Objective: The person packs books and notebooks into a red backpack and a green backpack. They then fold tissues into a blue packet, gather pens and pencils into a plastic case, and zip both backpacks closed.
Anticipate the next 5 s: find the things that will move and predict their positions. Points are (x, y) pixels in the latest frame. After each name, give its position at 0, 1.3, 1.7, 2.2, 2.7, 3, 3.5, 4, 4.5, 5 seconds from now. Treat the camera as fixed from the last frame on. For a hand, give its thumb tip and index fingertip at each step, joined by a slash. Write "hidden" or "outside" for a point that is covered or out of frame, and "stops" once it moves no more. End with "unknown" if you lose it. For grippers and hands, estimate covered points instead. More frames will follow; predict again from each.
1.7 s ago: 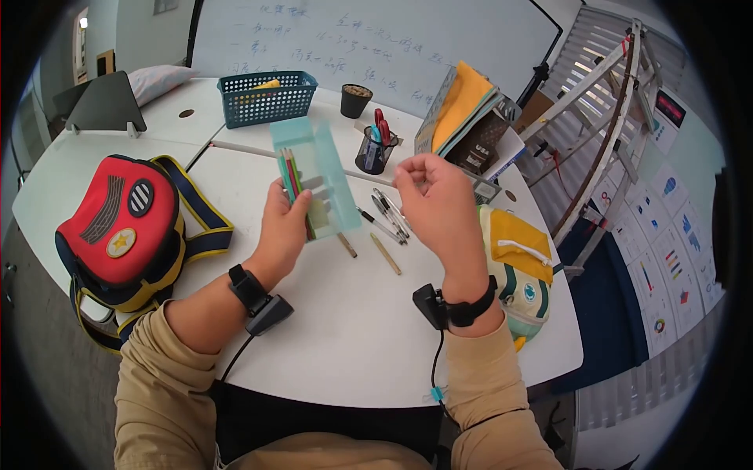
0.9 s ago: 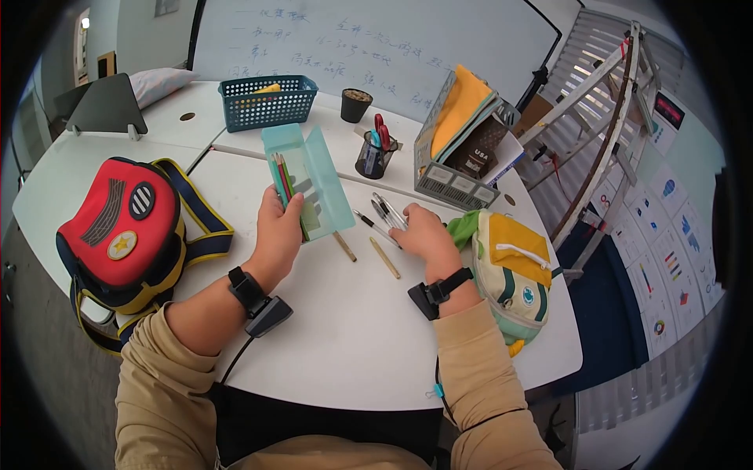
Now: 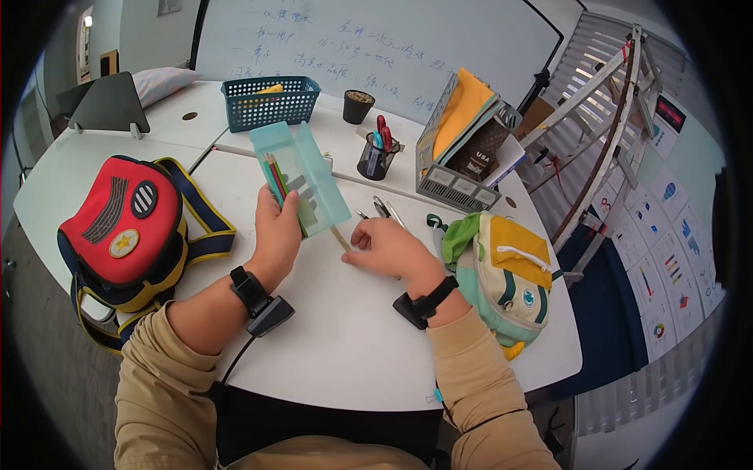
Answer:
translucent teal pencil case: (299, 182) (330, 186) (316, 190) (316, 188) (330, 194) (344, 192) (355, 196) (316, 192) (313, 192) (326, 192)
wooden pencil: (341, 240) (314, 197) (305, 196) (307, 198) hidden hidden hidden hidden hidden hidden
wooden pencil: (386, 259) (386, 259) (386, 259) (376, 247) (359, 205) (347, 206) (349, 223) (309, 212) (305, 212) hidden
clear pen with black grip: (364, 216) (364, 216) (364, 216) (364, 216) (364, 216) (364, 216) (364, 216) (364, 216) (384, 223) (344, 197)
left hand: (296, 191)/(292, 182) (329, 208)/(317, 189) (319, 208)/(305, 190) (322, 209)/(305, 188) (332, 221)/(316, 196) (342, 227)/(328, 197) (352, 237)/(341, 202) (316, 213)/(302, 190) (314, 213)/(298, 191) (327, 221)/(313, 199)
right hand: (349, 257)/(360, 245) (333, 229)/(337, 230) (376, 223)/(395, 227) (385, 259)/(393, 253) (360, 207)/(366, 204) (353, 220)/(360, 219) (358, 229)/(359, 234) (404, 212)/(405, 212) (387, 235)/(396, 234) (343, 223)/(351, 227)

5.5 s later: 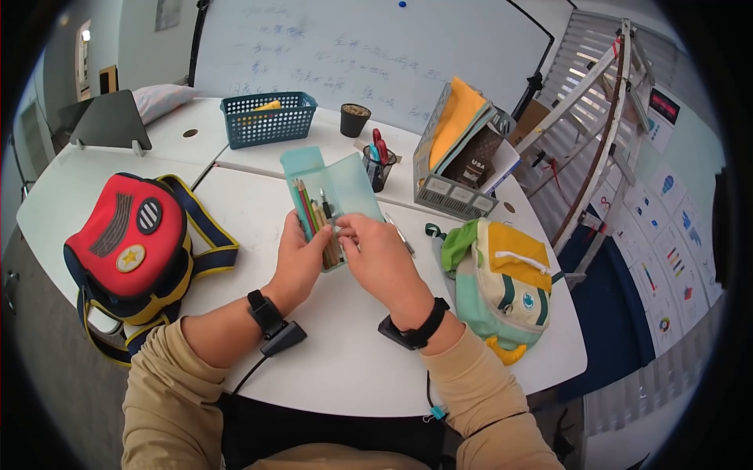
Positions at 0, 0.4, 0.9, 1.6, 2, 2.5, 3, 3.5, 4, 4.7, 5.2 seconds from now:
clear pen with gray grip: (395, 227) (395, 227) (395, 227) (389, 192) (344, 206) (338, 222) (329, 213) stops
right hand: (343, 237)/(342, 226) (371, 202)/(377, 202) (405, 243)/(410, 240) (393, 216)/(403, 219) (358, 230)/(375, 235) (342, 252)/(353, 251) (341, 249)/(344, 241) (344, 248)/(349, 242) (345, 247)/(354, 248) stops

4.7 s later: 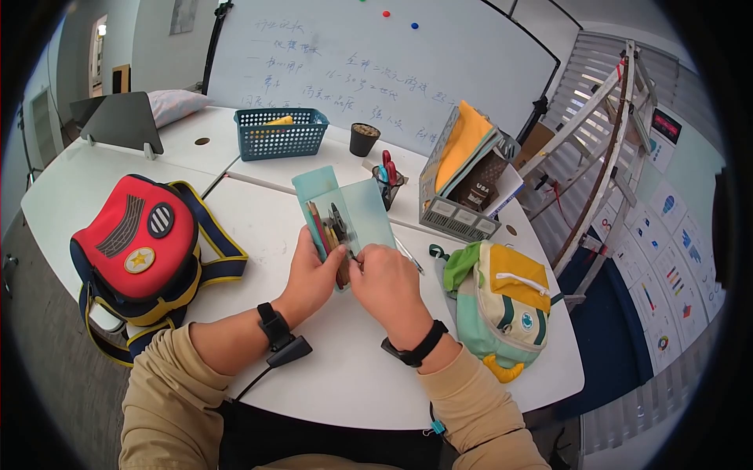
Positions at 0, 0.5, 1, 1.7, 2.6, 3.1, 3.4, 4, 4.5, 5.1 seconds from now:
translucent teal pencil case: (335, 222) (336, 222) (334, 232) (332, 238) (341, 242) (349, 238) (350, 238) (351, 240) stops
clear pen with gray grip: (341, 228) (342, 228) (344, 241) (335, 247) hidden hidden hidden hidden hidden hidden
pair of clear and white pens: (408, 256) (408, 256) (400, 249) (393, 243) (350, 223) (340, 238) (342, 240) (348, 240) (351, 225) (357, 244)
left hand: (343, 247)/(333, 231) (343, 248)/(332, 232) (343, 250)/(327, 225) (334, 250)/(320, 233) (332, 254)/(334, 235) (341, 258)/(342, 233) (342, 260)/(342, 233) (341, 256)/(341, 234) (339, 248)/(344, 234) (335, 240)/(348, 236)
right hand: (354, 263)/(364, 265) (355, 262)/(365, 265) (361, 245)/(371, 254) (401, 260)/(414, 252) (367, 253)/(372, 246) (353, 265)/(360, 260) (355, 265)/(363, 260) (355, 262)/(364, 253) (353, 247)/(363, 235) (358, 241)/(356, 229)

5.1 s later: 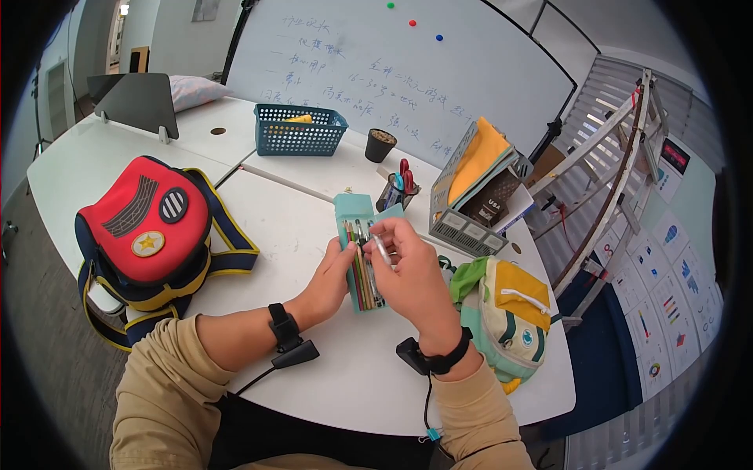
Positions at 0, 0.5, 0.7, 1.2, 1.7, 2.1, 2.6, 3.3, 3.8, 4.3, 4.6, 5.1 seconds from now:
pair of clear and white pens: (381, 249) (364, 258) (366, 252) (363, 242) (366, 242) (368, 245) (372, 263) (369, 258) (368, 257) stops
left hand: (350, 243)/(363, 240) (355, 247)/(363, 238) (356, 248)/(363, 241) (350, 241)/(364, 245) (352, 243)/(363, 249) (355, 245)/(367, 246) (366, 268)/(366, 243) (369, 266)/(367, 241) (363, 267)/(364, 240) stops
right hand: (376, 246)/(375, 234) (381, 257)/(367, 237) (375, 247)/(370, 239) (370, 254)/(378, 250) (372, 256)/(379, 256) (371, 253)/(377, 249) (372, 253)/(372, 246) (376, 267)/(385, 270) (373, 275)/(385, 279) (371, 278)/(383, 282) (371, 276)/(383, 281) (373, 271)/(383, 276)

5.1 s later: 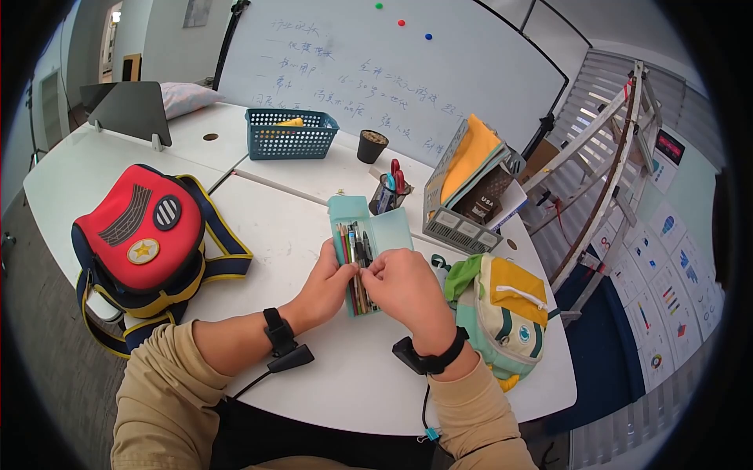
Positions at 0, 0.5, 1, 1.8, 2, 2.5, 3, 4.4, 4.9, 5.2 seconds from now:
translucent teal pencil case: (359, 251) (359, 252) (358, 255) (358, 255) (357, 254) (355, 255) (346, 261) (353, 274) (347, 266) (334, 254)
pair of clear and white pens: (356, 255) (356, 256) (356, 263) (356, 263) (355, 262) (354, 263) (348, 270) hidden hidden hidden
left hand: (352, 266)/(351, 237) (351, 267)/(351, 237) (348, 261)/(346, 242) (344, 252)/(345, 241) (344, 249)/(348, 240) (346, 246)/(346, 240) (338, 248)/(342, 250) (346, 257)/(353, 264) (336, 250)/(343, 253) (326, 243)/(330, 245)
right hand: (365, 272)/(376, 277) (365, 277)/(377, 282) (391, 227)/(401, 242) (394, 224)/(396, 250) (390, 226)/(394, 252) (384, 231)/(388, 253) (369, 239)/(364, 264) (355, 256)/(345, 264) (368, 246)/(346, 262) (364, 249)/(347, 258)

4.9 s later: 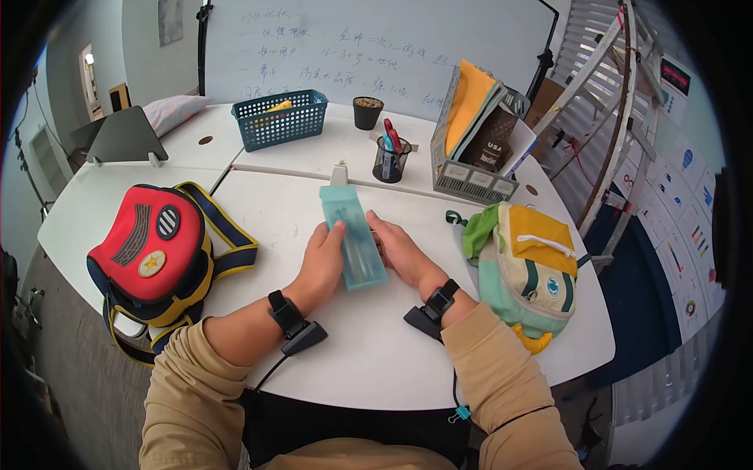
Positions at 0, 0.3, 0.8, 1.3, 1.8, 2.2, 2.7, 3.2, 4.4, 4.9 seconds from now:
translucent teal pencil case: (353, 237) (337, 227) (336, 224) (335, 214) (294, 226) (166, 226) hidden hidden hidden hidden
red backpack: (151, 254) (151, 254) (151, 254) (151, 254) (150, 253) (146, 254) (148, 252) (154, 254) (169, 269) (172, 267)
left hand: (338, 223)/(348, 225) (327, 218)/(333, 219) (326, 213)/(331, 216) (301, 219)/(292, 195) (109, 211)/(106, 206) (117, 196)/(115, 185) (112, 280)/(106, 257) (119, 297)/(111, 281) (105, 330)/(100, 328) (114, 317)/(114, 308)
right hand: (369, 213)/(352, 233) (364, 218)/(352, 229) (351, 255)/(347, 231) (373, 228)/(357, 226) (339, 234)/(327, 240) (194, 225)/(197, 230) (249, 255)/(249, 253) (251, 296)/(256, 284) (162, 381)/(133, 339) (173, 373)/(156, 345)

